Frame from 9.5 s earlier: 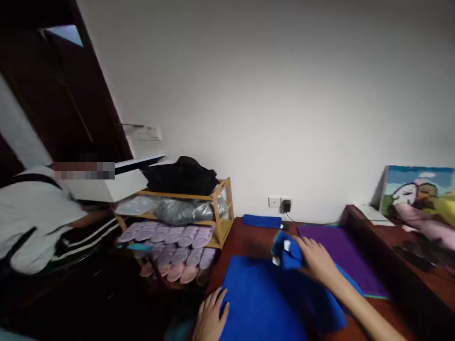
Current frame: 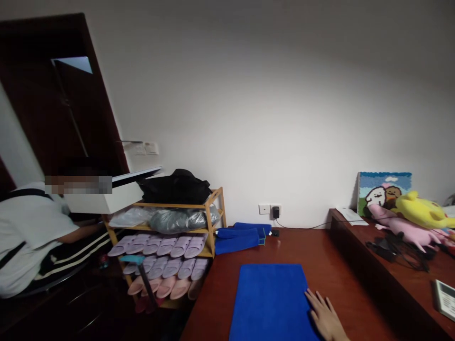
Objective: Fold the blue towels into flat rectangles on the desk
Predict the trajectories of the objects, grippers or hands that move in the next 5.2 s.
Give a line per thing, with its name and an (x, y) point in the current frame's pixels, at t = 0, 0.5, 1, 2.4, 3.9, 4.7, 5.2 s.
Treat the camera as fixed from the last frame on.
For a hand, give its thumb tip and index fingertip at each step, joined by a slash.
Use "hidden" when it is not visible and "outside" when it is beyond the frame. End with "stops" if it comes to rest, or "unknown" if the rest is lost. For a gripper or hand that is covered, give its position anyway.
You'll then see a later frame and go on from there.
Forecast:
right hand: (308, 309)/(304, 294) (299, 276)/(300, 267) (303, 279)/(305, 269) (302, 276)/(304, 266) (302, 288)/(304, 275) (307, 303)/(310, 290) (308, 309)/(310, 294)

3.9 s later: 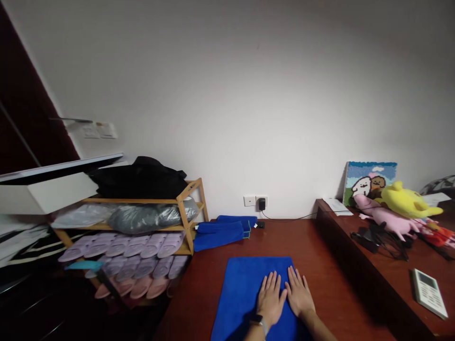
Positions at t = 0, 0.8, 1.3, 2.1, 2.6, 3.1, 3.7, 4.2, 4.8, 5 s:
left hand: (281, 289)/(279, 272) (228, 303)/(223, 286) (243, 300)/(240, 282) (230, 324)/(224, 303) (229, 327)/(224, 304) (246, 318)/(243, 296) (248, 330)/(244, 307) outside/(227, 318) (279, 314)/(276, 293) (240, 305)/(236, 288)
right hand: (286, 284)/(288, 270) (290, 300)/(294, 284) (291, 306)/(293, 289) (292, 309)/(295, 291) (293, 338)/(293, 314) (296, 337)/(296, 314) outside/(298, 322) (290, 311)/(293, 292) stops

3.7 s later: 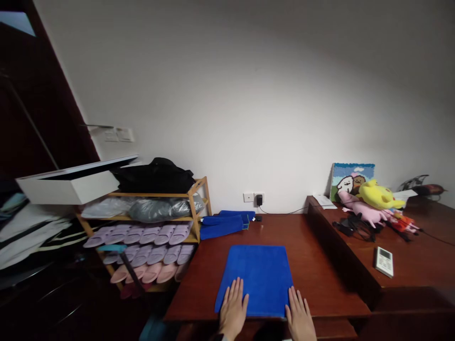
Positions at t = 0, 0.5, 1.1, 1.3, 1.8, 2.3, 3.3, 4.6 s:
left hand: (247, 296)/(243, 281) (234, 306)/(230, 289) (271, 284)/(270, 270) (240, 279)/(236, 267) (229, 282)/(225, 270) (274, 270)/(274, 257) (235, 265)/(231, 255) (204, 270)/(201, 263)
right hand: (285, 308)/(287, 292) (280, 283)/(284, 270) (280, 283)/(283, 271) (280, 283)/(283, 270) (277, 266)/(280, 256) (277, 267)/(280, 256) (275, 258)/(278, 249) (277, 259)/(279, 250)

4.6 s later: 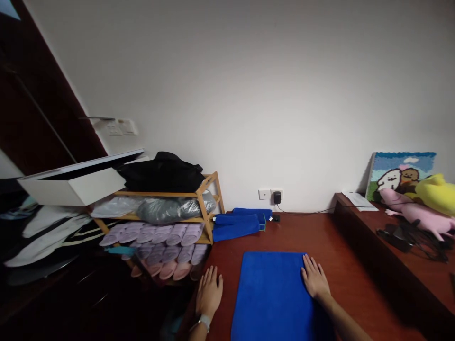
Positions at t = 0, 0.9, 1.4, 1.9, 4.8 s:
blue towel (folded flat): (276, 294) (313, 251) (319, 233) stops
blue towel with white tag: (236, 226) (236, 226) (236, 226) (236, 226) outside
left hand: (219, 277)/(216, 268) (218, 277)/(215, 268) (216, 279)/(216, 269) (218, 279)/(215, 269) (220, 317)/(233, 304)
right hand: (303, 268)/(304, 257) (306, 260)/(310, 247) (315, 240)/(317, 231) (286, 237)/(283, 232) outside

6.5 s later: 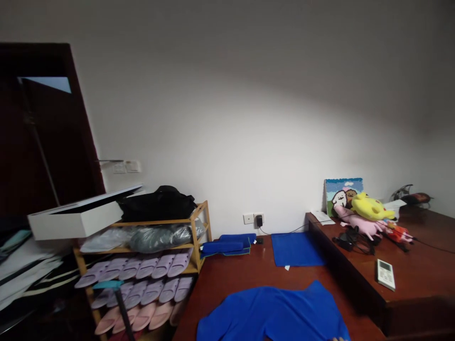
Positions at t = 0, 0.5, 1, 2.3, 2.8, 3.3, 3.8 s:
blue towel with white tag: hidden hidden (272, 299) (264, 311) (266, 286) stops

